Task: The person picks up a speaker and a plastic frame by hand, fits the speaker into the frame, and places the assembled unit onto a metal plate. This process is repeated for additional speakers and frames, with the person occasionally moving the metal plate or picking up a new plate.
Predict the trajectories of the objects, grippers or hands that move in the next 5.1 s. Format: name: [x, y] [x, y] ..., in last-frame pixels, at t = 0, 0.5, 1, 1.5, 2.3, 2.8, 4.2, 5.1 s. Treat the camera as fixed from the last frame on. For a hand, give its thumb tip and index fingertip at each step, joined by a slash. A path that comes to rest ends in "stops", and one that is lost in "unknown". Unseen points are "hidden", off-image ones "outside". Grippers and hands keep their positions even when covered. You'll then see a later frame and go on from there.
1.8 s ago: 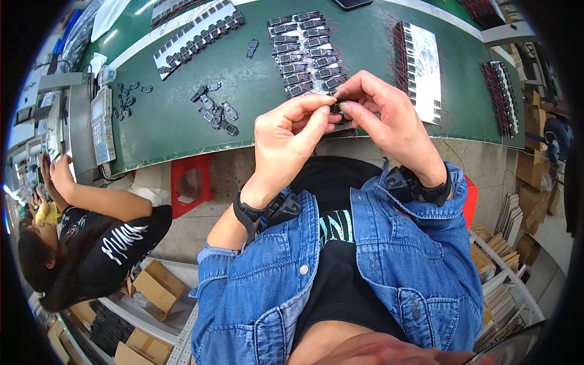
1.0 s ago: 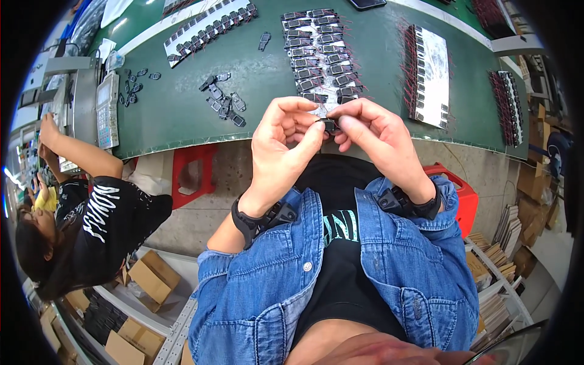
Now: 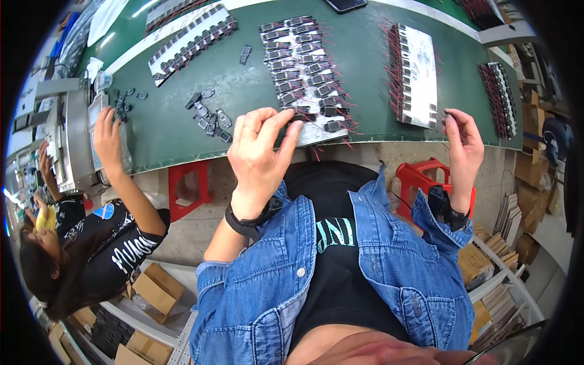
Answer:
black plastic frame: [245, 54] [245, 54] [245, 54] [258, 44] [320, 113] [320, 116] [310, 151] [299, 129]
small black wired speaker: [433, 108] [433, 108] [433, 109] [460, 113] [324, 114] [321, 117] [311, 151] [301, 129]
left hand: [294, 125]/[291, 114] [280, 131]/[282, 123] [248, 102]/[243, 97] [260, 49]/[253, 44] [310, 115]/[316, 95] [308, 118]/[318, 100] [296, 153]/[296, 142] [291, 141]/[293, 127]
right hand: [448, 119]/[446, 110] [441, 120]/[439, 112] [439, 110]/[440, 104] [462, 115]/[460, 105] [340, 117]/[337, 104] [336, 114]/[332, 104] [332, 151]/[329, 139] [344, 133]/[334, 117]

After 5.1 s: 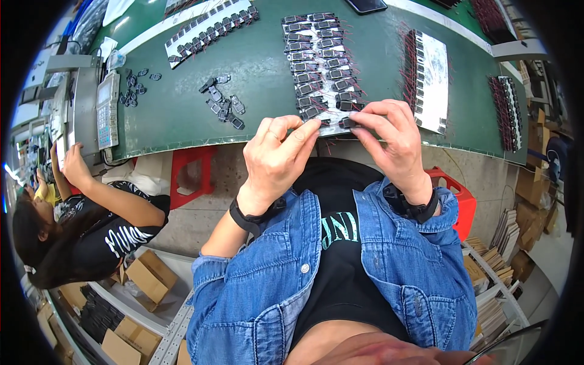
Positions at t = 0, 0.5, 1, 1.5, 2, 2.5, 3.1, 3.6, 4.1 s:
metal plate with speakers: [432, 82] [432, 82] [432, 82] [455, 88] [376, 46] [326, 77] stops
small black wired speaker: hidden hidden hidden hidden hidden [331, 16] [331, 16] [336, 17] [339, 2]
left hand: [309, 133]/[314, 120] [311, 132]/[320, 122] [299, 133]/[312, 122] [286, 133]/[296, 122] [358, 115]/[366, 112] [303, 88]/[310, 106] [302, 94]/[291, 110] [215, 82]/[215, 81] [223, 64]/[229, 56]
right hand: [362, 131]/[355, 114] [363, 129]/[355, 115] [446, 63]/[450, 42] [481, 63]/[474, 47] [430, 122]/[417, 85] [389, 158]/[381, 149] [366, 26]/[359, 18] [339, 17]/[336, 10] [348, 5]/outside

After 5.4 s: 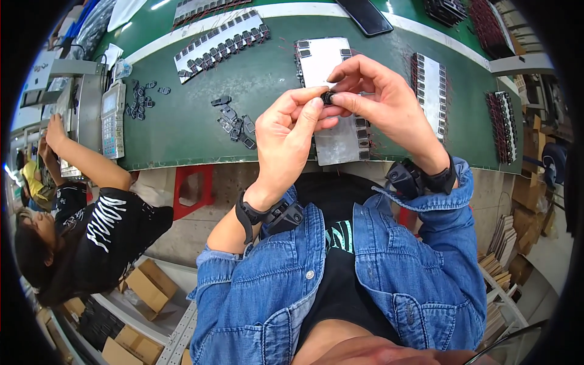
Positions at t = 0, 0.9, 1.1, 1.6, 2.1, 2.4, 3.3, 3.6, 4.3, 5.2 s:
black plastic frame: [327, 98] [315, 97] [282, 73] [314, 17] [316, 32] stops
small black wired speaker: [329, 97] [316, 97] [282, 73] [313, 17] [315, 33] stops
black plastic frame: hidden hidden hidden hidden hidden [209, 96] [303, 73] [310, 89] [312, 84] [310, 89]
small black wired speaker: [346, 53] [346, 53] [346, 53] [333, 38] [374, 34] [392, 64] [310, 90] [317, 99] [314, 84] [312, 90]
left hand: [316, 100]/[325, 89] [304, 94]/[307, 88] [275, 76]/[276, 71] [300, 17]/[300, 14] [299, 24]/[299, 19] [194, 97]/[194, 89] [298, 78]/[300, 76] [299, 84]/[303, 83] [302, 85]/[306, 79] [300, 89]/[305, 82]
right hand: [338, 95]/[332, 82] [325, 97]/[313, 80] [335, 53]/[325, 40] [337, 35]/[337, 27] [385, 34]/[377, 30] [389, 58]/[381, 55] [323, 91]/[315, 81] [332, 95]/[324, 86] [324, 86]/[322, 79] [324, 95]/[318, 81]

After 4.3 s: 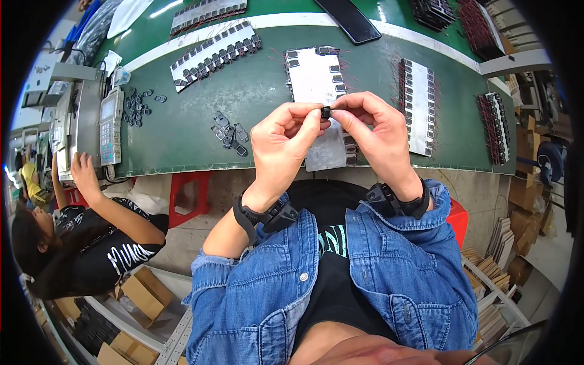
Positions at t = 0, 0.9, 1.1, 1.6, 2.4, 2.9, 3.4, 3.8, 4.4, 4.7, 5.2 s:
black plastic frame: [325, 112] [324, 120] [330, 121] [337, 132] [306, 95] [297, 62] [332, 64] stops
small black wired speaker: [327, 112] [325, 120] [331, 121] [338, 133] [304, 96] [295, 63] [330, 63] stops
black plastic frame: hidden hidden hidden hidden hidden hidden hidden hidden hidden [251, 133] [322, 126]
small black wired speaker: [335, 68] [335, 68] [335, 68] [335, 68] [335, 68] [340, 72] [406, 80] [399, 102] [371, 130] [366, 133] [329, 121]
left hand: [316, 114]/[319, 106] [314, 119]/[319, 110] [318, 121]/[324, 113] [326, 135]/[329, 125] [294, 105]/[292, 97] [285, 66]/[283, 63] [321, 63]/[319, 59] [280, 60]/[279, 57] [238, 142]/[231, 141] [250, 140]/[242, 139] [312, 135]/[313, 113]
right hand: [338, 115]/[336, 107] [337, 125]/[332, 111] [345, 128]/[340, 115] [344, 141]/[340, 124] [356, 90]/[351, 76] [346, 71]/[346, 63] [415, 89]/[416, 76] [406, 110]/[404, 99] [374, 136]/[369, 124] [371, 139]/[367, 125] [339, 131]/[335, 118]

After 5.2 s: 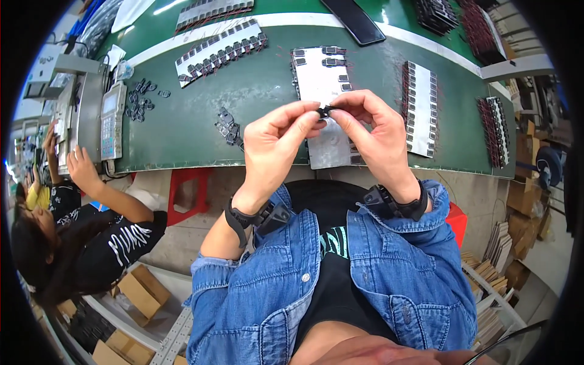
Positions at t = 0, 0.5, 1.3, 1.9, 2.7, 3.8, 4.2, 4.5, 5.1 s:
black plastic frame: [322, 111] [321, 112] [325, 119] [316, 66] [336, 69] [344, 76] stops
small black wired speaker: [328, 109] [323, 112] [326, 119] [314, 66] [334, 68] [342, 76] stops
black plastic frame: hidden hidden hidden hidden hidden [282, 135] [347, 105] [345, 113] [346, 104]
small black wired speaker: [343, 78] [343, 78] [343, 78] [340, 77] hidden [366, 139] [349, 114] [347, 104] [347, 103]
left hand: [313, 119]/[314, 102] [314, 119]/[318, 103] [316, 121]/[322, 112] [304, 70]/[303, 64] [328, 75]/[327, 70] [276, 137]/[283, 127] [342, 105]/[344, 90] [338, 106]/[342, 90] [336, 107]/[343, 95]
right hand: [337, 117]/[333, 105] [335, 113]/[331, 106] [331, 125]/[326, 110] [347, 74]/[345, 65] [334, 145]/[332, 139] [371, 142]/[368, 133] [355, 119]/[357, 108] [355, 115]/[355, 106] [357, 110]/[356, 101]

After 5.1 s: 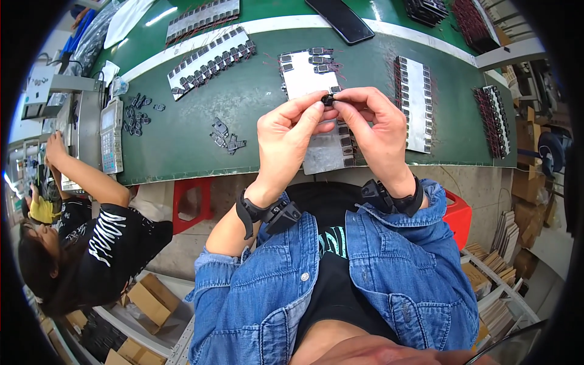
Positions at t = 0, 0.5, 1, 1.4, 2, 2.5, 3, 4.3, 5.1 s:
black plastic frame: [327, 100] [330, 107] [321, 127] [315, 76] [328, 82] [331, 83] [338, 79] stops
small black wired speaker: [328, 99] [331, 107] [322, 127] [313, 76] [327, 82] [329, 83] [335, 79] stops
black plastic frame: hidden hidden hidden hidden hidden hidden hidden [332, 117] [339, 131]
small black wired speaker: [331, 87] [331, 87] [331, 87] [336, 90] [372, 89] [366, 93] [383, 92] [340, 116] [341, 131]
left hand: [316, 105]/[324, 91] [320, 111]/[327, 99] [308, 121]/[311, 119] [307, 76]/[305, 76] [321, 80]/[315, 79] [310, 90]/[322, 74] [223, 129]/[224, 116] [326, 129]/[323, 110] [334, 141]/[333, 123]
right hand: [341, 106]/[339, 96] [341, 111]/[338, 97] [341, 123]/[335, 107] [343, 90]/[343, 80] [382, 96]/[381, 85] [375, 98]/[372, 87] [389, 99]/[384, 86] [351, 122]/[348, 108] [349, 131]/[347, 124]

